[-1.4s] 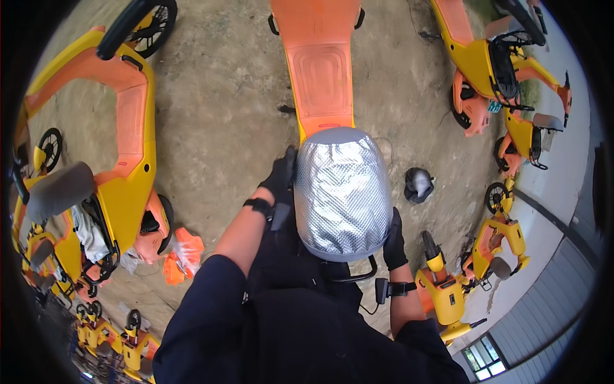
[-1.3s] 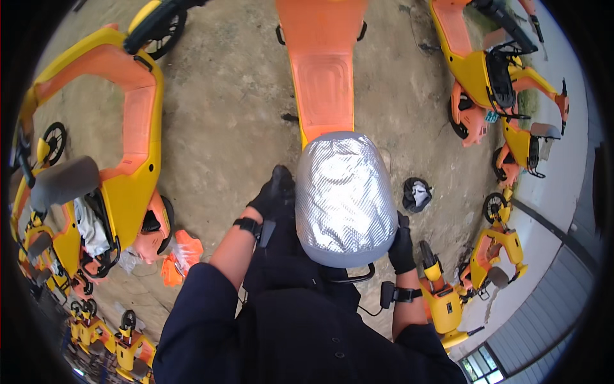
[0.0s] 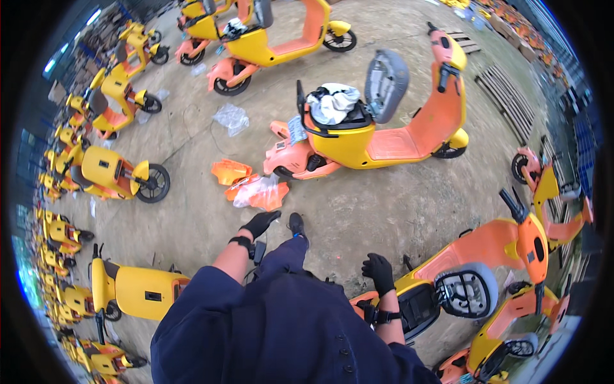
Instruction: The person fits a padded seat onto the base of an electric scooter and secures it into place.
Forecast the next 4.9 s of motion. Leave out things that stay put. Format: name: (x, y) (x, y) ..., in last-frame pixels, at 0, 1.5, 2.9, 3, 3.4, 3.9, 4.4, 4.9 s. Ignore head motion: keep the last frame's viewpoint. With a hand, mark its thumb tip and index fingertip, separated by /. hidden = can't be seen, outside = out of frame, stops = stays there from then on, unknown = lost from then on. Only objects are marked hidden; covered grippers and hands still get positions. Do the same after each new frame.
silver quilted seat cover with grey trim: (333, 103) (332, 115) (313, 112) (317, 115) (327, 114) (311, 122) (319, 120) (328, 115)
left hand: (277, 215)/(279, 215) (305, 95)/(300, 97) (316, 96)/(317, 95) (324, 103)/(326, 103) (327, 101)/(333, 88) (294, 106)/(310, 108) (316, 105)/(329, 107) (329, 107)/(331, 86)
right hand: (373, 256)/(369, 255) (344, 115)/(354, 115) (323, 103)/(323, 100) (321, 96)/(321, 94) (358, 111)/(357, 107) (354, 119)/(350, 116) (343, 106)/(360, 80) (352, 115)/(358, 119)

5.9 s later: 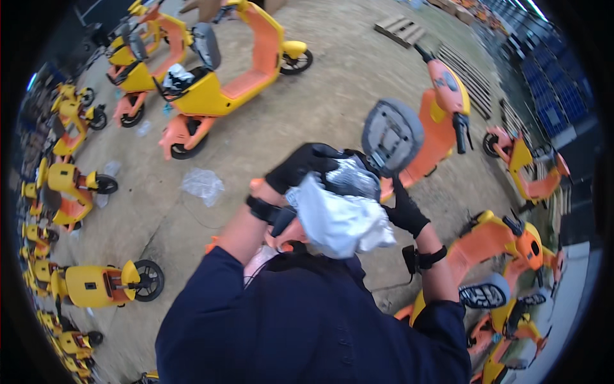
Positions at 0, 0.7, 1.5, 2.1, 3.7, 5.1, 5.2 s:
silver quilted seat cover with grey trim: (341, 206) (352, 192) (353, 220) (366, 203) (384, 212) (355, 205) (353, 203)
left hand: (339, 170)/(346, 162) (339, 168)/(334, 149) (363, 187)/(367, 182) (353, 186)/(353, 168) (352, 191)/(360, 172) (315, 178)/(335, 162) (316, 170)/(341, 159)
right hand: (385, 202)/(391, 177) (370, 178)/(377, 160) (372, 197)/(377, 168) (385, 186)/(385, 184) (434, 188)/(422, 176) (410, 200)/(403, 192) (408, 197)/(399, 191)

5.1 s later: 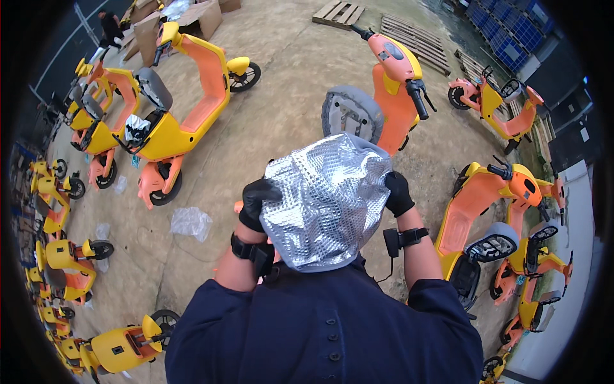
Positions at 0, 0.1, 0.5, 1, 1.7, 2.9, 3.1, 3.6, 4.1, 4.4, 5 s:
silver quilted seat cover with grey trim: (324, 202) (321, 201) (310, 157) (338, 170) (346, 174) (317, 140) (314, 157) (328, 164) (324, 170) (343, 147) (341, 205)
left hand: (272, 192)/(287, 170) (269, 184)/(292, 164) (271, 152)/(283, 138) (271, 176)/(282, 165) (312, 148)/(302, 126) (250, 123)/(265, 128) (247, 120)/(255, 131) (271, 145)/(286, 147) (266, 152)/(278, 157) (297, 150)/(290, 141) (315, 159)/(322, 151)
right hand: (380, 177)/(372, 172) (377, 175)/(367, 172) (361, 169)/(339, 169) (407, 154)/(395, 143) (383, 151)/(376, 140) (371, 167)/(364, 161) (383, 154)/(372, 159) (372, 162)/(353, 155) (385, 158)/(364, 150) (355, 173)/(348, 162) (369, 188)/(362, 166)

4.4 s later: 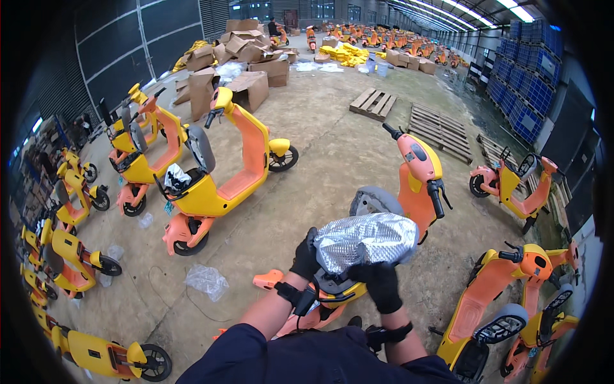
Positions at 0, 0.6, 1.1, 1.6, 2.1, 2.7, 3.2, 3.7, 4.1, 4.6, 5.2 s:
silver quilted seat cover with grey trim: (365, 244) (356, 295) (344, 278) (360, 318) (346, 292) (377, 280) (337, 294) (379, 283) (374, 273) (358, 296) (418, 286)
left hand: (323, 242)/(318, 233) (338, 253)/(346, 246) (297, 224)/(299, 215) (348, 291)/(359, 281) (345, 255)/(351, 255) (323, 301)/(341, 270) (354, 283)/(366, 273) (359, 262)/(363, 246) (341, 271)/(348, 265) (332, 290)/(344, 281) (355, 262)/(372, 264)
right hand: (372, 268)/(367, 258) (382, 281)/(379, 262) (396, 270)/(378, 262) (366, 317)/(365, 300) (379, 295)/(379, 282) (441, 244)/(435, 243) (390, 291)/(403, 252) (399, 284)/(399, 272) (405, 305)/(415, 282) (366, 301)/(359, 282) (466, 290)/(453, 274)

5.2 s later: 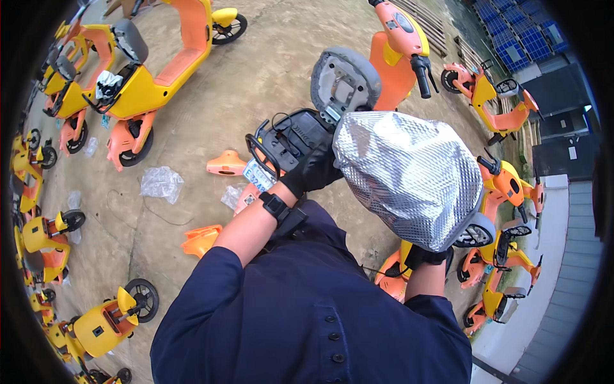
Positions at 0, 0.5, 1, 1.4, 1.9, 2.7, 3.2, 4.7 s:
silver quilted seat cover with grey trim: (408, 178) (367, 136) (343, 101) (327, 104) (331, 95) (400, 81) (393, 37) (351, 86)
left hand: (327, 137)/(348, 140) (338, 94)/(341, 90) (326, 85)/(326, 54) (305, 45)/(299, 54) (293, 37)/(306, 41) (374, 51)/(387, 16) (356, 17)/outside (321, 70)/(324, 68)
right hand: (464, 198)/(450, 172) (410, 171)/(403, 158) (374, 92)/(374, 92) (388, 87)/(373, 83) (399, 98)/(382, 83) (399, 127)/(395, 113) (427, 90)/(417, 80) (392, 117)/(381, 116)

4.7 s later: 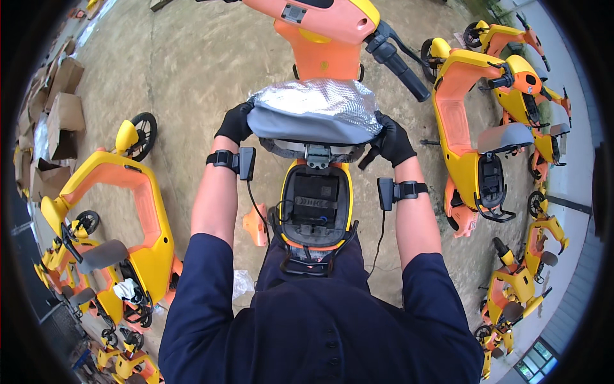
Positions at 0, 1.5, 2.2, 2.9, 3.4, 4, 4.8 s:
silver quilted seat cover with grey trim: (314, 111) (325, 112) (317, 133) (317, 115) (328, 109) (315, 116) (321, 113)
left hand: (267, 117)/(267, 108) (272, 89)/(280, 86) (271, 124)/(277, 123) (262, 114)/(257, 105) (309, 107)/(311, 85) (277, 103)/(285, 93) (297, 89)/(302, 85)
right hand: (386, 117)/(373, 123) (387, 99)/(374, 94) (361, 138)/(359, 136) (354, 143)/(362, 117) (361, 135)/(364, 111) (368, 118)/(370, 110) (377, 109)/(390, 95)

